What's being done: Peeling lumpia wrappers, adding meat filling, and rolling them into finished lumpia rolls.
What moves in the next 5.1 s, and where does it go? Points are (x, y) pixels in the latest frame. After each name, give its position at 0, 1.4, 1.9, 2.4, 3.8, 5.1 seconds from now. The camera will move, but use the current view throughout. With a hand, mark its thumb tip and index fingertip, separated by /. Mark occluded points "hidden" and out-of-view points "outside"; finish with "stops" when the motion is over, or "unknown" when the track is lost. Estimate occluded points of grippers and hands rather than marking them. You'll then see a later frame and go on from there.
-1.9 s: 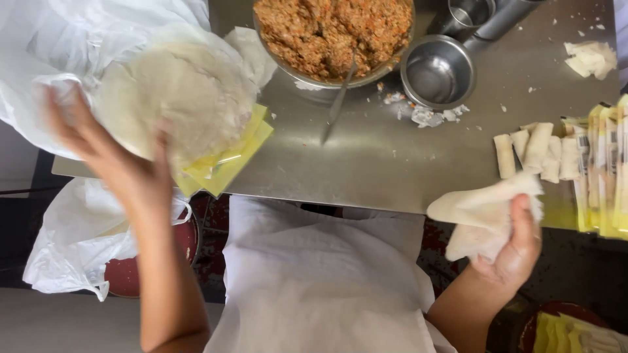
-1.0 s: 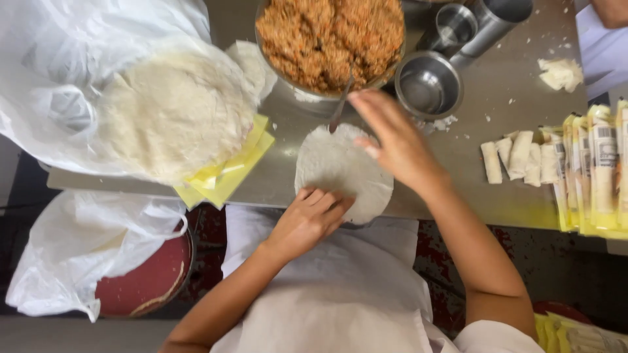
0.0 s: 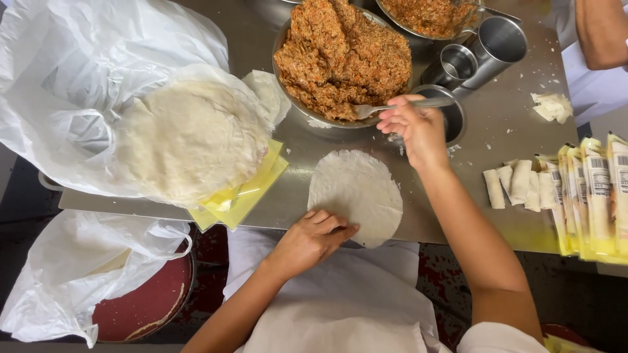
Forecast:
metal fork: (402, 106) (338, 105) (364, 97) (428, 84) (413, 180) (379, 134)
left hand: (347, 234)/(353, 232) (338, 227)/(337, 236) (343, 232)/(337, 238) (338, 227)/(336, 237) (347, 229)/(339, 237) (432, 208)/(433, 208)
right hand: (403, 99)/(392, 102) (400, 135)/(393, 147) (321, 133)/(311, 112) (417, 80)/(412, 92) (406, 176)/(398, 176) (475, 186)/(477, 175)

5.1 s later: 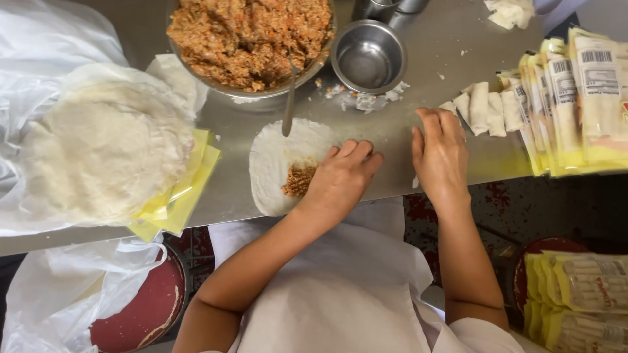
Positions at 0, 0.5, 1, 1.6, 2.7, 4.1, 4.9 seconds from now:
lumpia wrapper: (292, 167) (304, 170) (299, 150) (302, 151) (303, 168) stops
left hand: (375, 163)/(375, 164) (287, 225)/(287, 211) (261, 146)/(260, 148) (304, 187)/(309, 180) (276, 193)/(278, 183) (312, 205)/(311, 187) (317, 208)/(314, 192)
right hand: (418, 127)/(417, 115) (341, 211)/(329, 202) (329, 132)/(323, 124) (310, 188)/(312, 179) (337, 190)/(325, 178) (341, 80)/(351, 78) (296, 166)/(292, 135)

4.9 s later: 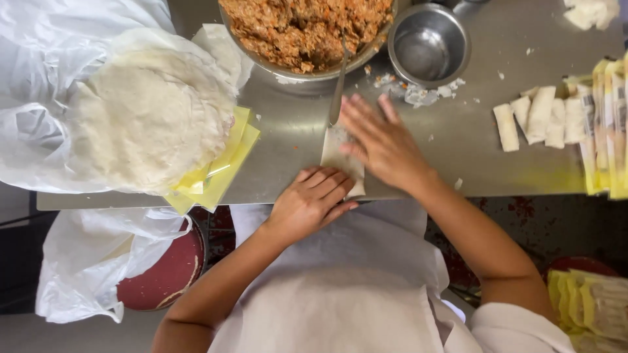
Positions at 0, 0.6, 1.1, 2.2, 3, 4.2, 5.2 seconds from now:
lumpia wrapper: (341, 165) (339, 160) (341, 155) (343, 141) (350, 174) (487, 87) (487, 87)
metal fork: (341, 83) (341, 83) (341, 83) (341, 83) (341, 83) (341, 83) (364, 51)
left hand: (354, 204)/(353, 186) (331, 182)/(344, 181) (333, 179)/(343, 170) (330, 134)/(336, 137) (344, 187)/(350, 165) (274, 153)/(285, 147) (309, 205)/(319, 202)
right hand: (336, 158)/(335, 125) (364, 182)/(349, 179) (353, 180)/(346, 168) (364, 140)/(354, 136) (362, 169)/(348, 149) (363, 174)/(355, 160) (352, 39)/(353, 49)

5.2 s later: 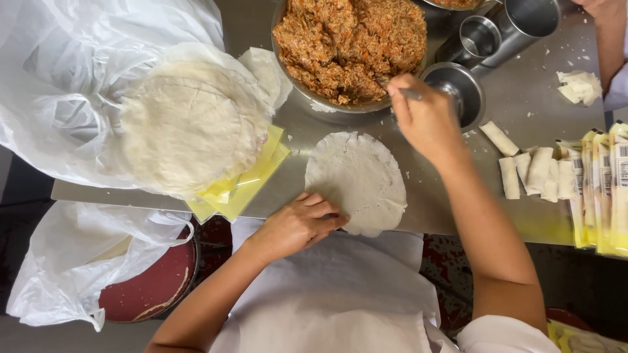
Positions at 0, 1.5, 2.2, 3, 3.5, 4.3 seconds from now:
lumpia wrapper: (356, 182) (356, 182) (356, 167) (349, 168) (361, 166) (359, 174)
metal fork: (407, 93) (422, 170) (348, 109) stops
left hand: (333, 223)/(343, 222) (338, 226)/(332, 233) (364, 204)/(368, 194) (337, 195)/(344, 188) (359, 194)/(374, 185) (367, 204)/(371, 191)
right hand: (400, 82)/(396, 89) (426, 164)/(414, 164) (376, 203)/(369, 188) (387, 201)/(375, 189) (376, 197)/(366, 184) (359, 175)/(349, 139)

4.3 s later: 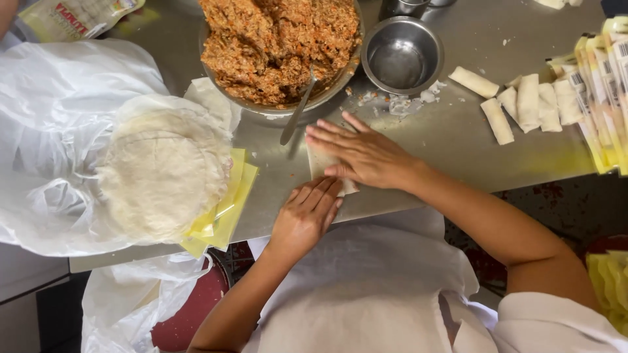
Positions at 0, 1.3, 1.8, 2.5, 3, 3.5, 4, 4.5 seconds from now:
lumpia wrapper: (329, 169) (328, 158) (329, 150) (329, 141) (402, 137) (536, 112) (538, 106) (538, 106)
lumpia wrapper: hidden hidden hidden hidden hidden (130, 180) (345, 168) (317, 195)
left hand: (340, 199)/(341, 185) (321, 162)/(329, 159) (314, 159)/(320, 148) (324, 155)/(326, 139) (270, 178)/(266, 180) (119, 205)/(117, 189) (320, 175)/(320, 172) (326, 215)/(338, 201)
right hand: (321, 174)/(307, 138) (345, 159)/(340, 160) (349, 152)/(340, 147) (337, 152)/(341, 143) (418, 153)/(416, 139) (524, 114)/(532, 90) (364, 143)/(360, 134) (300, 204)/(278, 199)

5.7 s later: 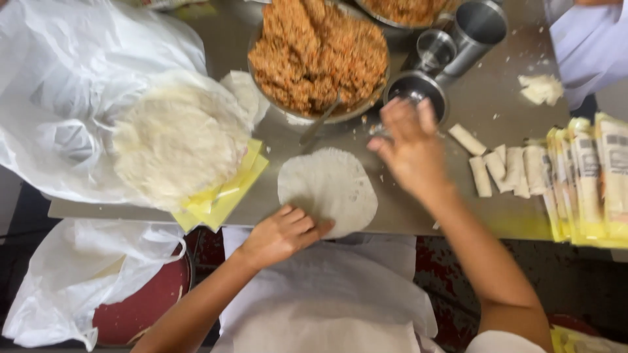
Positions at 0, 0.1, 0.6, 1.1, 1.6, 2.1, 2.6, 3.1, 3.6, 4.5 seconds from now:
metal fork: (322, 119) (322, 119) (322, 119) (322, 119) (376, 53) (339, 109) (344, 80) (426, 25) (403, 45) (341, 103)
left hand: (320, 230)/(323, 226) (320, 229)/(328, 225) (317, 230)/(327, 224) (318, 230)/(324, 225) (316, 227)/(328, 226) (317, 227)/(327, 226) (319, 233)/(322, 230) (326, 243)/(325, 220) (236, 100)/(272, 100) (245, 100)/(281, 102)
right hand: (366, 140)/(380, 111) (332, 176)/(332, 144) (305, 188)/(289, 157) (323, 141)/(318, 123) (368, 52)/(361, 58) (349, 99)/(329, 95) (341, 77)/(334, 83) (427, 14)/(420, 27) (392, 47)/(386, 54) (345, 102)/(341, 109)

